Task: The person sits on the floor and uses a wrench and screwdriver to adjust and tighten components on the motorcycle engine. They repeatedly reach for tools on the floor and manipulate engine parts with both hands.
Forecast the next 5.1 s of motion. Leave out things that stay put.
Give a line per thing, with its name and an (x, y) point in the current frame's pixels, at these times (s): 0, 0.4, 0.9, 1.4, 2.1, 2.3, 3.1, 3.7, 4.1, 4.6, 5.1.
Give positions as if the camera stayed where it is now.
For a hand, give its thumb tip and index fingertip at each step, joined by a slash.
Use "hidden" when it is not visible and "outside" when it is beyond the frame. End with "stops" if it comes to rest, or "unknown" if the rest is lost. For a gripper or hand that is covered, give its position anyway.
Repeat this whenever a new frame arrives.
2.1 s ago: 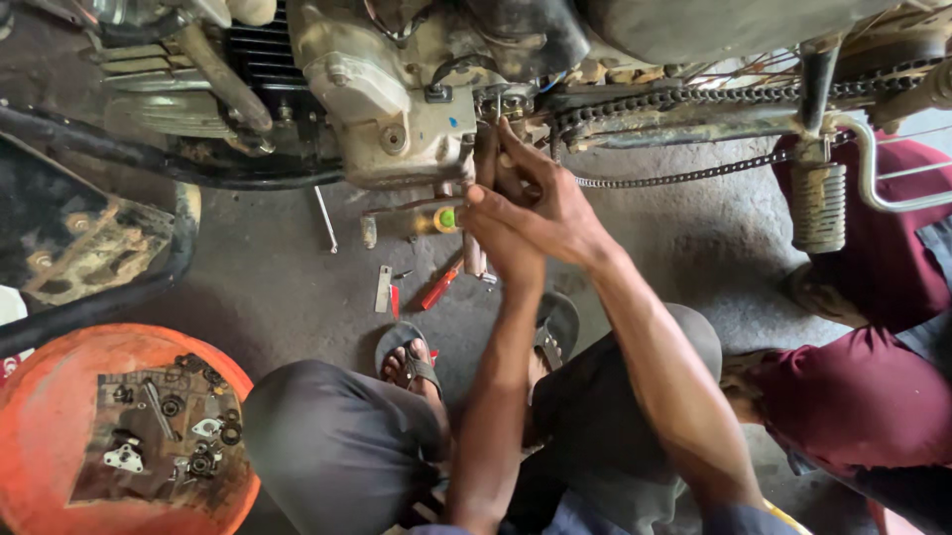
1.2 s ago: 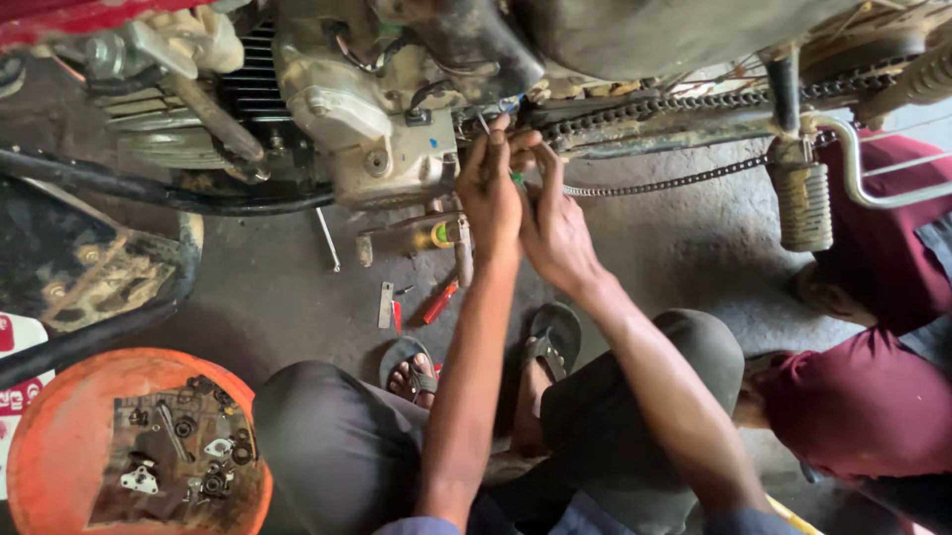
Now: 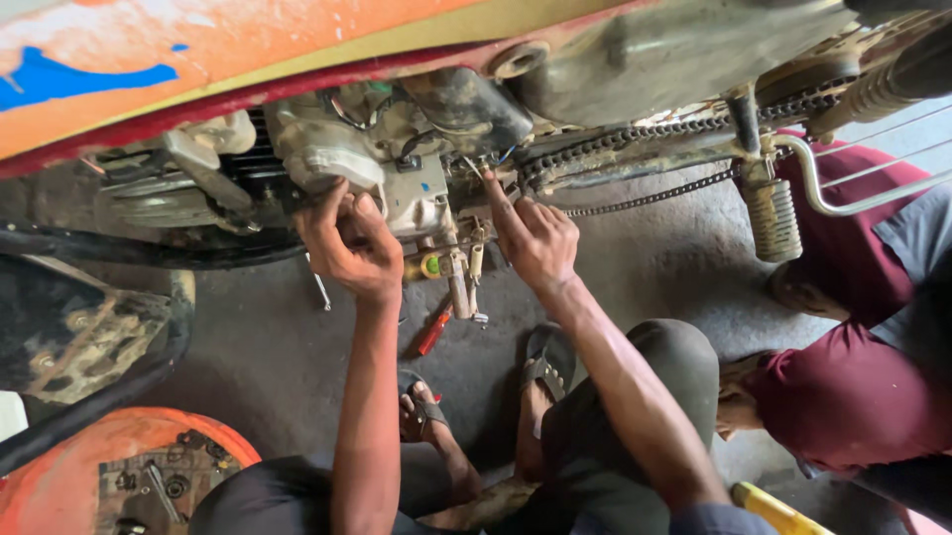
green-handled screwdriver: (489, 186) (497, 187) (517, 181) (515, 161) (513, 135) (505, 145) (514, 173) (503, 170) (511, 216) (520, 268) (529, 316)
left hand: (362, 197)/(339, 181) (363, 194)/(341, 180) (361, 191)/(340, 181) (364, 189)/(346, 183) (429, 179)/(410, 167) (454, 174)/(437, 155) (444, 159)/(433, 148) (442, 157)/(437, 149) (440, 158)/(436, 151) (444, 160)/(438, 148) (416, 197)/(423, 185)
right hand: (500, 207)/(489, 173) (499, 195)/(495, 170) (502, 190)/(504, 165) (518, 164)/(524, 142) (500, 151)/(521, 127) (502, 151)/(516, 131) (501, 190)/(492, 162) (498, 194)/(487, 164) (497, 203)/(483, 170) (503, 192)/(507, 185) (506, 310)/(501, 303)

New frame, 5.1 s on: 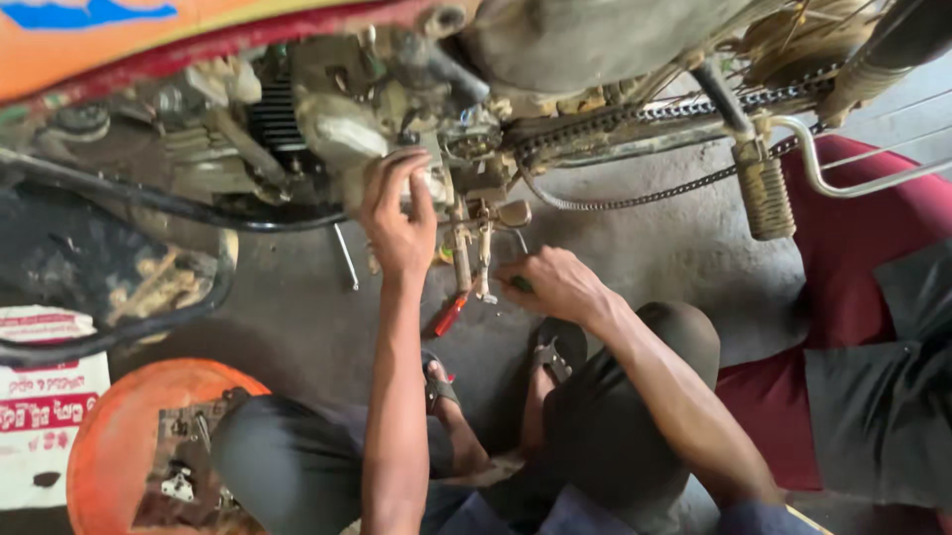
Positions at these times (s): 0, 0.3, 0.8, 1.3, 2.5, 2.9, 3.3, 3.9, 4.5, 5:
green-handled screwdriver: (515, 281) (515, 353) (488, 300) stops
left hand: (418, 172)/(424, 160) (420, 271)/(420, 267) (456, 368)/(458, 364) (459, 534)/(452, 498) (471, 437)/(474, 414) (462, 419)/(459, 400) (461, 408)/(456, 388) (454, 402)/(449, 380) (439, 406)/(429, 391) (447, 404)/(440, 389)
right hand: (510, 289)/(507, 283) (522, 345)/(515, 341) (490, 336)/(482, 326) (492, 398)/(464, 389) (479, 132)/(468, 149) (475, 133)/(477, 155) (469, 130)/(463, 146) (464, 123)/(465, 146) (468, 132)/(474, 143) (472, 127)/(479, 140)

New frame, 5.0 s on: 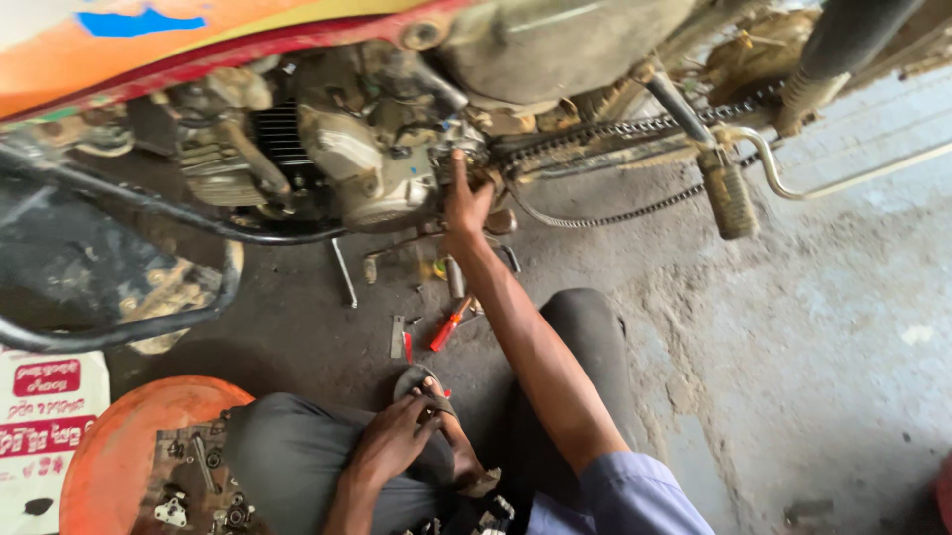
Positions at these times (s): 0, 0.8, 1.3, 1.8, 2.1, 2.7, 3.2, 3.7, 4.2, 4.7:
left hand: (439, 418)/(433, 405) (453, 401)/(442, 393) (444, 402)/(435, 389) (441, 407)/(430, 386) (442, 407)/(432, 389) (446, 402)/(435, 393) (447, 399)/(434, 390) stops
right hand: (460, 154)/(468, 167) (473, 139)/(486, 158) (477, 144)/(471, 159) (476, 149)/(474, 169) (474, 145)/(470, 166) (477, 139)/(470, 155) (476, 145)/(468, 157) (484, 136)/(466, 163) (467, 141)/(464, 149) (468, 138)/(470, 153)

